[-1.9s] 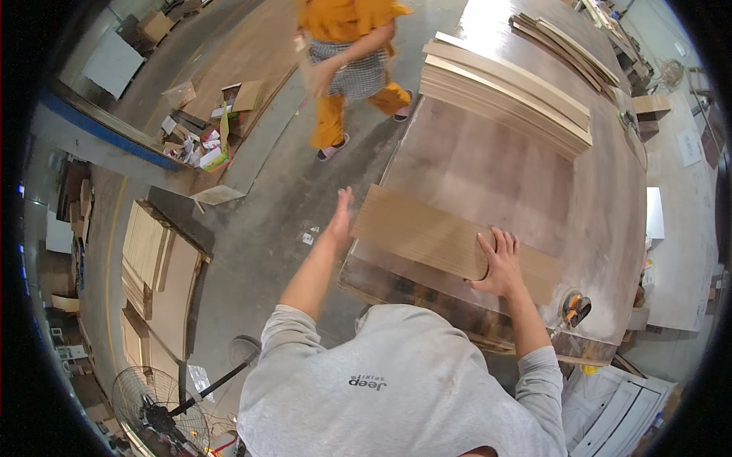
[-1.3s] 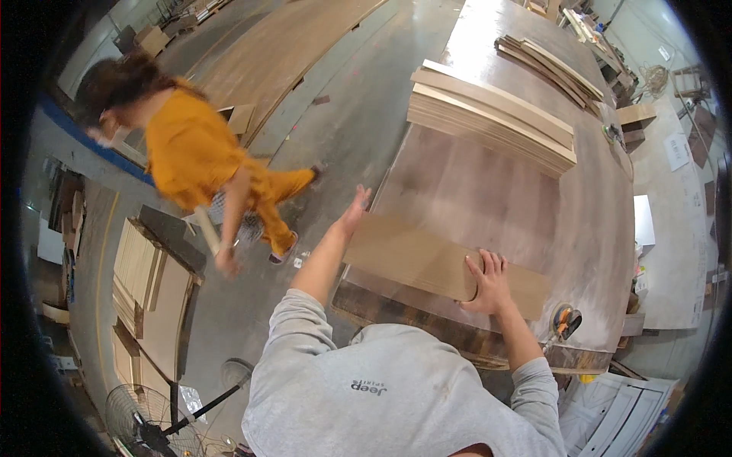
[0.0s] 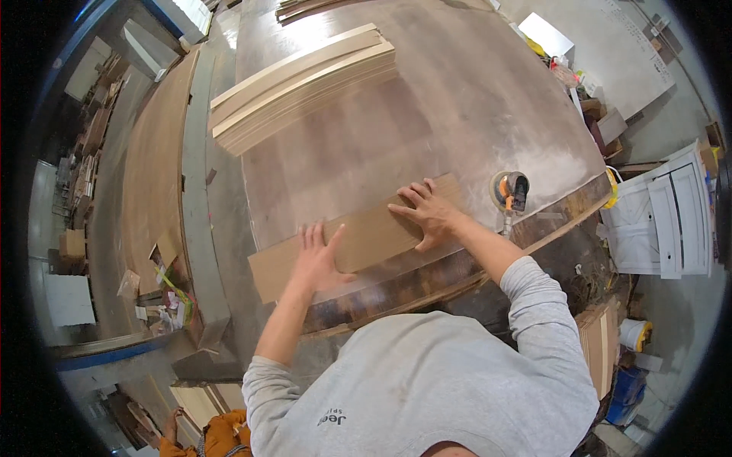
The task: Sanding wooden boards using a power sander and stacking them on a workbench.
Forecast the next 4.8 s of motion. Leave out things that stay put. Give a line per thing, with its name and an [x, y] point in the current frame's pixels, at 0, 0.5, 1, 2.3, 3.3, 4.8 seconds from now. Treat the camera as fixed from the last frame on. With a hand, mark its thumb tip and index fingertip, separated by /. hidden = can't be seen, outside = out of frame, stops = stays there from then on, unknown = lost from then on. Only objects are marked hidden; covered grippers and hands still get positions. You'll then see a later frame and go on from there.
orange and black orbital sander: [510, 190] [516, 188] [494, 195] [461, 216] [446, 195] [461, 193]
left hand: [351, 277]/[340, 224] [367, 269]/[357, 220] [369, 265]/[358, 219] [373, 266]/[364, 218] [375, 264]/[364, 215] [371, 266]/[358, 211]
right hand: [420, 248]/[390, 204] [496, 173]/[521, 152] [498, 184]/[509, 178] [460, 206]/[475, 191] [441, 186]/[458, 170] [459, 185]/[471, 175]

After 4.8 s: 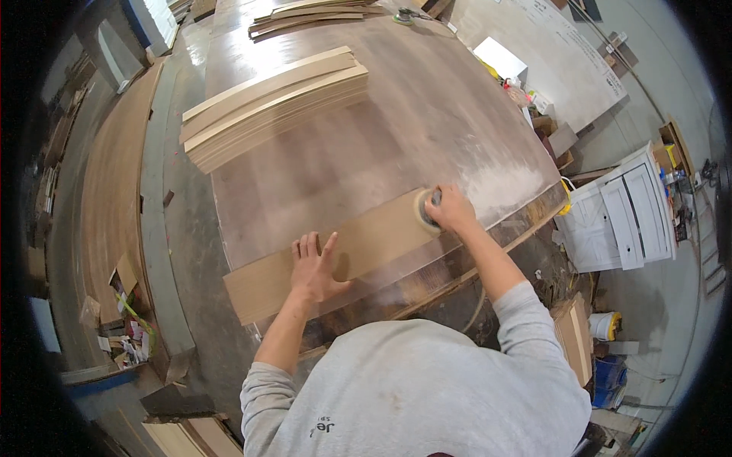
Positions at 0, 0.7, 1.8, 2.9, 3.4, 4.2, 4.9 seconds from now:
orange and black orbital sander: [432, 208] [420, 219] [366, 237] [350, 238] [471, 211] [459, 189] [459, 187]
left hand: [348, 283]/[334, 230] [347, 281]/[332, 232] [350, 282]/[334, 231] [347, 281]/[328, 229] [346, 281]/[329, 230] [345, 280]/[328, 231] [301, 307]/[284, 256]
right hand: [428, 201]/[438, 191] [416, 216]/[424, 199] [367, 238]/[375, 215] [353, 240]/[359, 220] [464, 205]/[475, 194] [388, 265]/[355, 230] [457, 183]/[476, 165]

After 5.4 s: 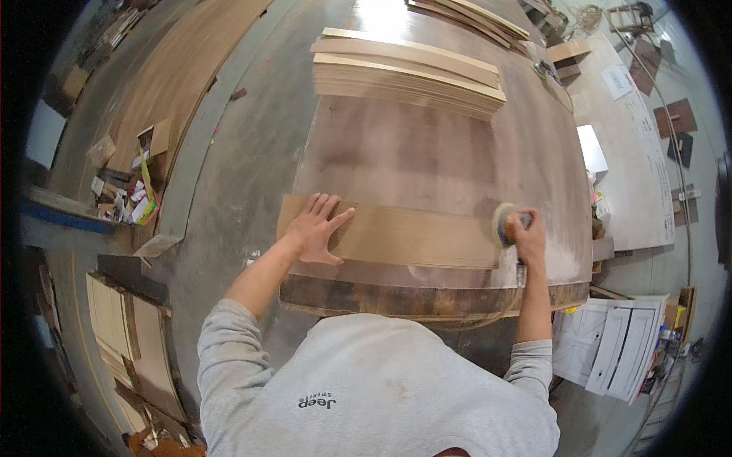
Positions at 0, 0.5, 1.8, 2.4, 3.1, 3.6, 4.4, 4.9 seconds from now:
orange and black orbital sander: [511, 224] [398, 220] [440, 239] [450, 237] [365, 210] [368, 226] [465, 227] [388, 238]
right hand: [513, 216]/[524, 213] [396, 209]/[413, 198] [436, 231]/[451, 222] [447, 224]/[463, 215] [368, 211]/[387, 194] [371, 228]/[390, 212] [458, 219]/[475, 207] [374, 242]/[387, 226]

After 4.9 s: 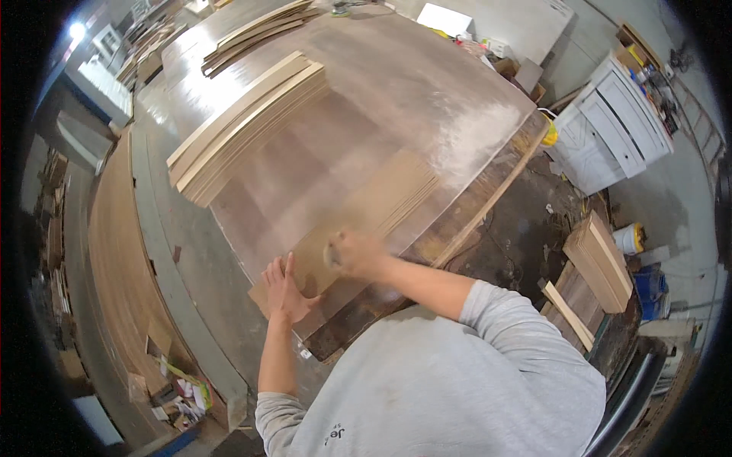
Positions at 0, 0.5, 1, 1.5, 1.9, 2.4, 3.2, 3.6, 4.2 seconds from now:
orange and black orbital sander: [336, 251] [445, 168] [467, 152] [467, 152] [467, 152] [467, 152] [463, 150] [432, 129] [297, 263]
left hand: [319, 297]/[289, 252] [317, 299]/[291, 253] [321, 300]/[297, 255] [327, 297]/[300, 254] [394, 234]/[357, 202] [396, 233]/[363, 197] [413, 215]/[381, 182] [418, 211]/[383, 179] [416, 201]/[405, 185]
right hand: [338, 261]/[336, 241] [438, 161]/[447, 146] [428, 181]/[419, 153] [398, 231]/[355, 208] [397, 230]/[367, 205] [425, 209]/[389, 178] [457, 147]/[460, 127] [429, 115]/[434, 106] [318, 247]/[304, 237]

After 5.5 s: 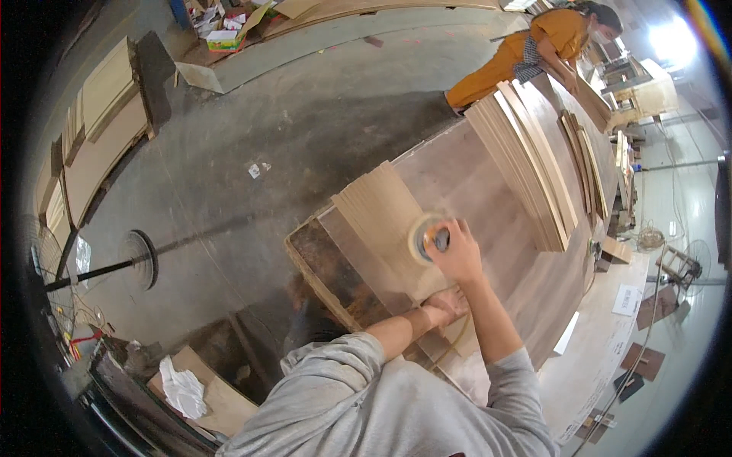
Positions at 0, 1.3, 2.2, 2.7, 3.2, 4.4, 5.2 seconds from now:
orange and black orbital sander: [433, 238] [374, 229] [347, 192] [390, 226] [424, 237] [350, 202] [444, 247]
left hand: [465, 307]/[475, 293] [451, 298]/[463, 283] [456, 296]/[462, 282] [455, 305]/[468, 288] [466, 307]/[474, 299] [454, 317]/[471, 300] [435, 333]/[446, 313]
right hand: [429, 240]/[438, 227] [372, 232]/[379, 219] [342, 192]/[353, 174] [382, 224]/[394, 210] [416, 237]/[424, 224] [342, 203]/[350, 183] [435, 249]/[446, 236]

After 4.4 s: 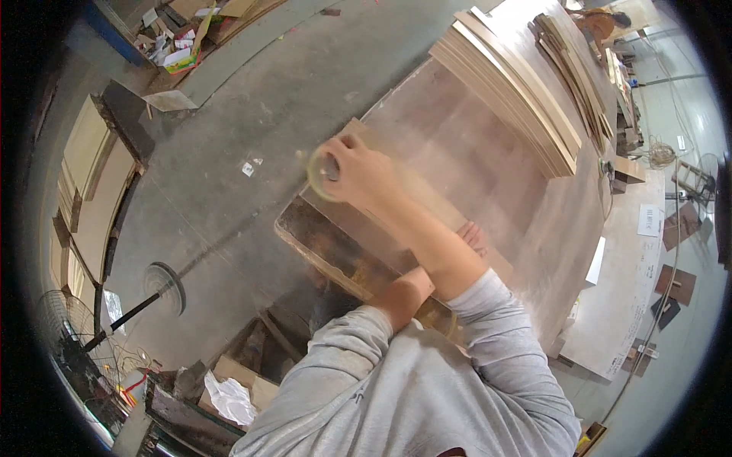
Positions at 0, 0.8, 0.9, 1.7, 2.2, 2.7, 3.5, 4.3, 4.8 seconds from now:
bundle of thin wooden boards: [403, 209] [404, 209] [399, 210] [411, 215] [421, 219] [404, 208] [415, 246] [553, 218] [427, 191]
orange and black orbital sander: [329, 169] [442, 196] [418, 174] [525, 298] [516, 318] stops
left hand: [473, 269]/[487, 248] [455, 288]/[464, 266] [462, 277]/[465, 259] [441, 276]/[473, 241] [441, 274]/[476, 238] [387, 238]/[435, 206] [390, 275]/[423, 231] [517, 288]/[520, 200] [454, 239]/[455, 211]
right hand: [325, 172]/[329, 151] [436, 200]/[445, 184] [412, 177]/[420, 158] [524, 289]/[533, 289] [471, 285]/[499, 256] [453, 285]/[477, 250] [435, 297]/[429, 279] [556, 261]/[543, 207] [432, 221]/[436, 162]

